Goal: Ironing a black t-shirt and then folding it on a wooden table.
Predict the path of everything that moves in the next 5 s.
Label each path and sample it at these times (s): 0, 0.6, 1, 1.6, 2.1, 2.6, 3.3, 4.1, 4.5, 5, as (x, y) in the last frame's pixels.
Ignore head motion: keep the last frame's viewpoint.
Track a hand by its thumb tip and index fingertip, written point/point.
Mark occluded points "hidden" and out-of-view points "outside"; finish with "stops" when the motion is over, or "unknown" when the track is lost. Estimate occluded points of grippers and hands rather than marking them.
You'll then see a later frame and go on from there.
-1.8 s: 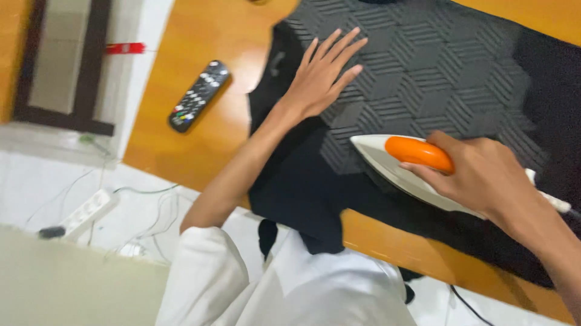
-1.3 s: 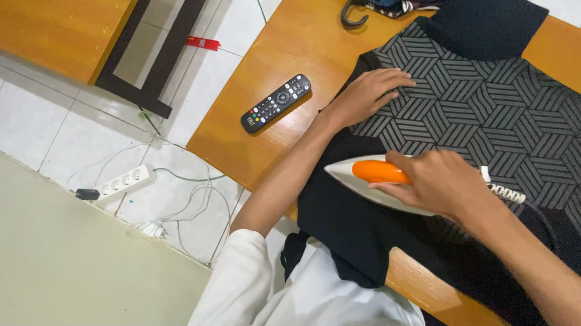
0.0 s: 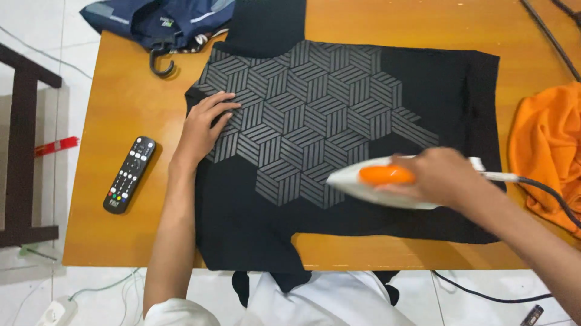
white iron with orange handle: (399, 183) (452, 180) (460, 175) (411, 177) (333, 173) (284, 165) (249, 178) (273, 166) (370, 176) (460, 178)
left hand: (230, 112)/(240, 107) (234, 115)/(244, 105) (234, 114)/(244, 104) (233, 113)/(242, 103) (227, 109)/(235, 104) (219, 108)/(230, 101) (214, 111)/(225, 103) (234, 118)/(241, 102) (242, 121)/(248, 105) (245, 124)/(252, 108)
right hand: (385, 188)/(395, 169) (436, 181)/(461, 169) (448, 171)/(477, 159) (406, 198)/(411, 171) (323, 192)/(327, 166) (265, 170)/(281, 142) (229, 189)/(252, 158) (251, 172)/(269, 151) (359, 187)/(375, 163) (448, 176)/(481, 162)

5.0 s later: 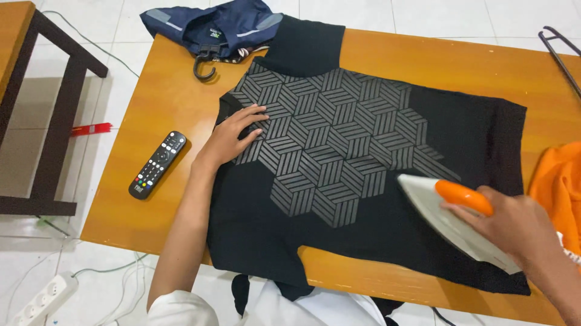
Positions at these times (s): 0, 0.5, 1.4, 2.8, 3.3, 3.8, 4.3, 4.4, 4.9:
white iron with orange handle: (461, 216) (456, 215) (307, 189) (235, 183) (265, 189) (337, 202) (437, 229) (447, 227) (435, 215)
left hand: (260, 132)/(269, 118) (262, 131)/(269, 116) (251, 130)/(257, 119) (231, 122)/(240, 115) (241, 126)/(249, 124) (237, 124)/(248, 121) (242, 119)/(250, 118) (243, 120)/(251, 118) (246, 115)/(254, 113)
right hand: (449, 211)/(483, 202) (445, 221)/(471, 205) (295, 200)/(314, 178) (218, 187)/(213, 162) (250, 197)/(246, 168) (328, 210)/(322, 179) (428, 251)/(415, 218) (439, 247)/(433, 214) (427, 219)/(450, 201)

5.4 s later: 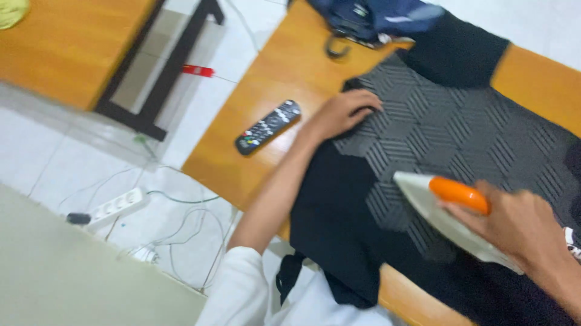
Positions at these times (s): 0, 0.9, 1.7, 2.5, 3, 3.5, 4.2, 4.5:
white iron with orange handle: (461, 214) (368, 192) (382, 206) (554, 266) (544, 269) (533, 273) (352, 183) (391, 173)
left hand: (371, 111)/(380, 111) (363, 110)/(374, 110) (369, 108)/(381, 111) (379, 113)/(390, 114) (379, 109)/(390, 113) (371, 110)/(381, 113) (359, 105)/(371, 108) (361, 107)/(371, 109)
right hand: (449, 213)/(480, 202) (350, 203)/(374, 180) (367, 213)/(384, 190) (541, 270)/(569, 270) unknown

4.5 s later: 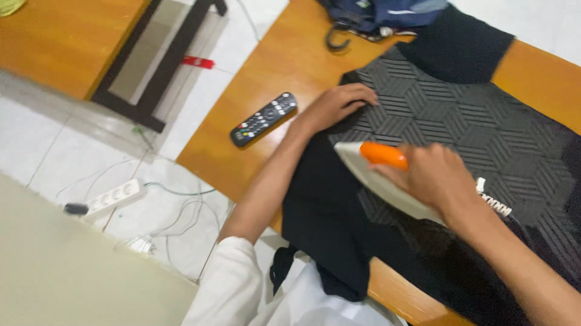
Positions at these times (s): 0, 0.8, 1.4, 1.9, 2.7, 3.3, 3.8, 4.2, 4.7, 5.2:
white iron with orange handle: (394, 174) outside (506, 253) (380, 194) (367, 196) (503, 250) outside outside (550, 172) (452, 145)
left hand: (365, 105)/(375, 107) (371, 104)/(382, 106) (373, 101)/(382, 102) (369, 101)/(377, 102) (365, 105)/(375, 107) (365, 100)/(373, 100) (368, 103)/(377, 105) (365, 104)/(376, 105) (364, 101)/(375, 101) (354, 100)/(370, 99)
right hand: (376, 177)/(398, 162) (572, 278)/outside (485, 256)/(513, 245) (365, 200)/(388, 177) (349, 196)/(366, 172) (495, 248)/(517, 232) (565, 286)/outside (571, 241)/outside (518, 161)/(562, 162) (429, 141)/(456, 132)

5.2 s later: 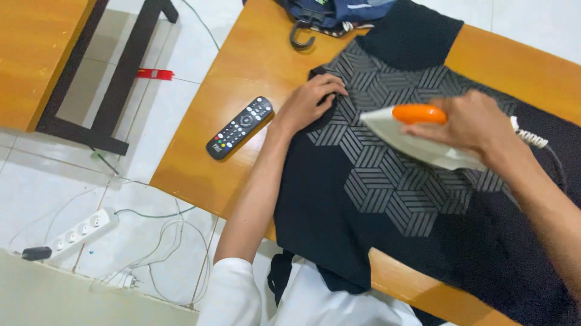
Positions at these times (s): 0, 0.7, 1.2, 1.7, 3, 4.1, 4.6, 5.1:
white iron with orange handle: (427, 132) (399, 116) (467, 165) (507, 179) (433, 150) (348, 182) (437, 225) (519, 263)
left hand: (331, 98)/(346, 96) (338, 99)/(343, 89) (342, 104)/(352, 92) (344, 99)/(352, 91) (347, 101)/(357, 94) (343, 99)/(352, 94) (347, 105)/(355, 98) (349, 102)/(359, 96)
right hand: (406, 131)/(428, 120) (378, 113)/(401, 104) (452, 162)/(481, 157) (485, 158)/(501, 150) (430, 144)/(431, 135) (353, 181)/(348, 170) (447, 235)/(441, 210) (534, 280)/(535, 255)

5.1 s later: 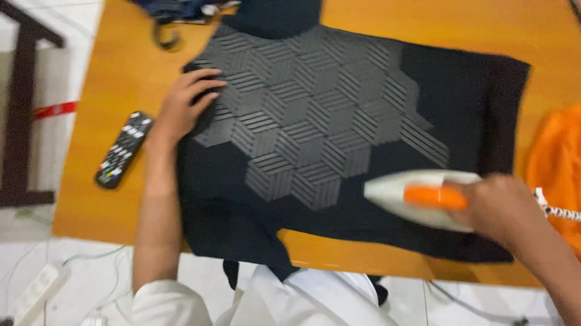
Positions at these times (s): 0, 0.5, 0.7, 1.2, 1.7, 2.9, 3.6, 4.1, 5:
white iron with orange handle: (436, 199) (445, 187) (415, 187) (292, 170) (247, 155) (258, 175) (427, 186) (433, 174) (394, 92)
left hand: (217, 95)/(224, 85) (225, 89)/(233, 81) (220, 88)/(228, 77) (214, 95)/(220, 87) (211, 94)/(218, 87) (207, 93)/(214, 87) (210, 90)/(216, 81) stops
right hand: (449, 212)/(449, 186) (459, 186)/(465, 178) (436, 206)/(414, 183) (278, 183)/(275, 149) (227, 157)/(223, 125) (241, 179)/(240, 162) (409, 194)/(418, 157) (419, 179)/(431, 141) (373, 82)/(395, 61)

